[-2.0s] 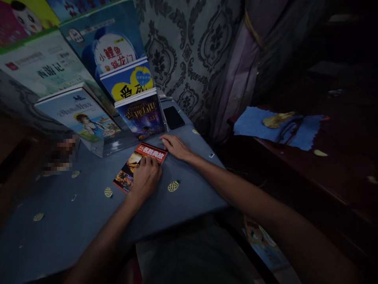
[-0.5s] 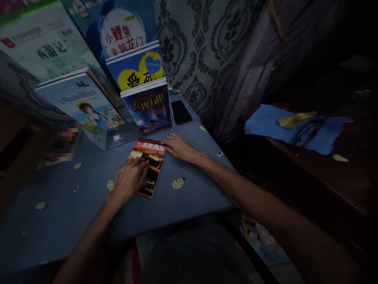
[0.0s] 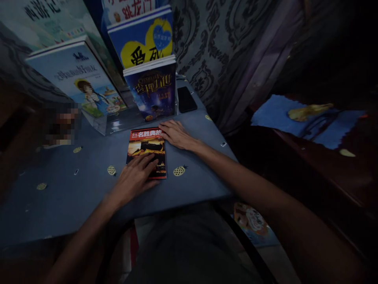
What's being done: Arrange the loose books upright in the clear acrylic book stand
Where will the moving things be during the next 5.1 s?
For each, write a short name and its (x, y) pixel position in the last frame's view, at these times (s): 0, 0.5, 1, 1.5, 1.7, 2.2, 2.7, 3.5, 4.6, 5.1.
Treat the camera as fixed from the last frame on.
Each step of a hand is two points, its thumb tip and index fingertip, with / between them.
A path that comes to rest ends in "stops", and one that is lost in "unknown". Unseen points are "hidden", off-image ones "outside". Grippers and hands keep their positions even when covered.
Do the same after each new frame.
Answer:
red-titled book with golden palace cover: (146, 153) (146, 154) (146, 154) (145, 155) (147, 155) (148, 155) (135, 150) (87, 101) (104, 110) (106, 111)
left hand: (157, 178)/(158, 161) (154, 175)/(159, 169) (155, 177)/(159, 169) (139, 152)/(140, 144) (139, 149)/(138, 141) (132, 139)/(128, 131) (115, 140)/(118, 132) (62, 104)/(61, 96) (85, 115)/(81, 109) (87, 114)/(83, 109)
right hand: (160, 133)/(156, 127) (160, 137)/(158, 130) (154, 150)/(152, 142) (154, 176)/(149, 163) (154, 150)/(150, 139) (155, 141)/(156, 131) (147, 138)/(149, 135) (108, 96)/(108, 100) (124, 105)/(123, 102) (127, 110)/(123, 108)

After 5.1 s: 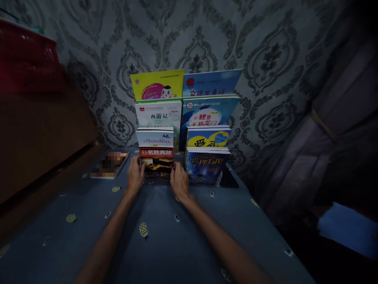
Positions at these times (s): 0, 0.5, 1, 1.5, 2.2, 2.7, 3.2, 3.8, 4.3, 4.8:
black and orange book with lion cover: (110, 164) (110, 164) (110, 164) (110, 164) (109, 164) (109, 170) (142, 232) (148, 233) stops
left hand: (144, 163)/(143, 158) (144, 163)/(142, 157) (144, 162)/(141, 156) (146, 163)/(141, 155) (120, 172)/(112, 167) (113, 181)/(115, 177) (162, 260)/(163, 251) (139, 217)/(144, 206) (139, 216)/(141, 205) (152, 213)/(155, 202)
right hand: (174, 169)/(171, 166) (172, 172)/(170, 165) (170, 172)/(171, 163) (171, 173)/(171, 159) (170, 176)/(171, 161) (172, 181)/(172, 167) (161, 201)/(155, 193) (142, 217)/(139, 202) (161, 213)/(161, 199) (167, 210)/(162, 201)

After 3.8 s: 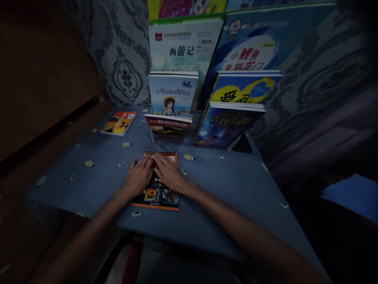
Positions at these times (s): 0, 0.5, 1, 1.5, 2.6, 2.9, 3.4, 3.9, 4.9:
black and orange book with lion cover: (158, 181) (159, 180) (162, 176) (162, 178) (160, 185) (161, 182) (162, 181) (169, 179) (197, 176)
left hand: (150, 169)/(155, 161) (150, 168)/(152, 160) (163, 167)/(166, 158) (173, 170)/(179, 163) (165, 212)/(171, 210) (147, 198)/(152, 193) (141, 197)/(152, 191) (147, 194)/(158, 188) (207, 184)/(199, 174)
right hand: (154, 169)/(150, 157) (171, 167)/(171, 157) (177, 165)/(173, 158) (180, 164)/(173, 158) (172, 201)/(168, 182) (164, 216)/(150, 211) (175, 222)/(163, 219) (179, 174)/(173, 165) (218, 167)/(209, 159)

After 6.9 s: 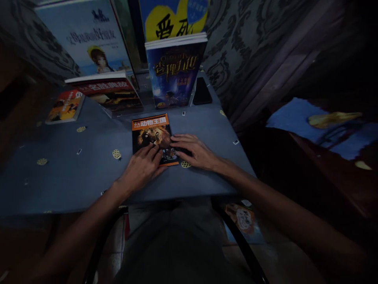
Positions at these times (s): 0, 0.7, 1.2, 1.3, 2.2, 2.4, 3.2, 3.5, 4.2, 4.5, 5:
black and orange book with lion cover: (154, 142) (154, 141) (155, 143) (154, 143) (145, 112) (155, 146) stops
left hand: (165, 165)/(164, 153) (165, 165)/(165, 154) (142, 132)/(139, 124) (141, 130)/(138, 120) (112, 116)/(115, 108) (132, 159)/(140, 156) (135, 161)/(149, 155) (156, 142)/(162, 133) (172, 173)/(172, 162) (165, 169)/(171, 164) (166, 173)/(173, 165)
right hand: (175, 153)/(167, 146) (182, 166)/(172, 165) (159, 128)/(156, 121) (160, 127)/(157, 119) (185, 117)/(176, 108) (177, 156)/(167, 157) (170, 128)/(167, 118) (174, 127)/(168, 120) (174, 127)/(169, 120) (176, 128)/(170, 122) (176, 151)/(169, 141)

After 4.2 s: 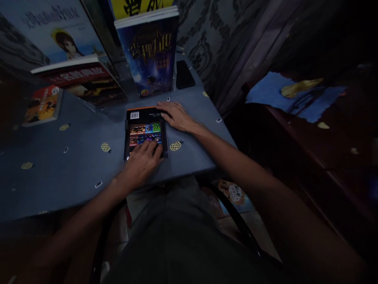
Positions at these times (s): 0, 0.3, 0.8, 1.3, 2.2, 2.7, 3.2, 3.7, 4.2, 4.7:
left hand: (162, 157)/(162, 148) (155, 154)/(161, 150) (157, 157)/(162, 150) (154, 140)/(152, 141) (160, 136)/(157, 137) (155, 129)/(153, 130) (134, 118)/(135, 119) (131, 117)/(135, 116) stops
right hand: (160, 114)/(155, 108) (162, 114)/(156, 110) (164, 136)/(156, 127) (150, 186)/(147, 177) (179, 147)/(170, 145) (178, 136)/(174, 126) (154, 111)/(153, 105) (137, 154)/(131, 141) (146, 126)/(143, 117) (161, 134)/(154, 124)

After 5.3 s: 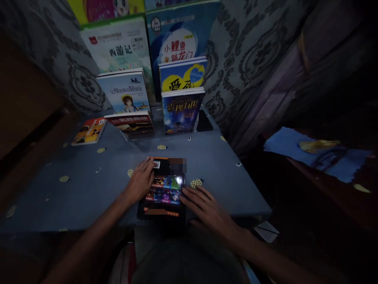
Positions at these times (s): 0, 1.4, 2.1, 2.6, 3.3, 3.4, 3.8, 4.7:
black and orange book with lion cover: (164, 188) (128, 133) (130, 118) (135, 118) stops
left hand: (151, 171)/(157, 167) (118, 135)/(118, 125) (114, 120)/(115, 118) (120, 121)/(120, 124) (121, 124)/(118, 124) (121, 124)/(119, 124) (117, 119)/(120, 122) (119, 118)/(119, 119)
right hand: (189, 216)/(177, 197) (148, 135)/(142, 126) (146, 114)/(143, 113) (149, 115)/(147, 110) (149, 124)/(148, 112) (150, 125)/(148, 114) (151, 123)/(151, 117) (154, 119)/(153, 120)

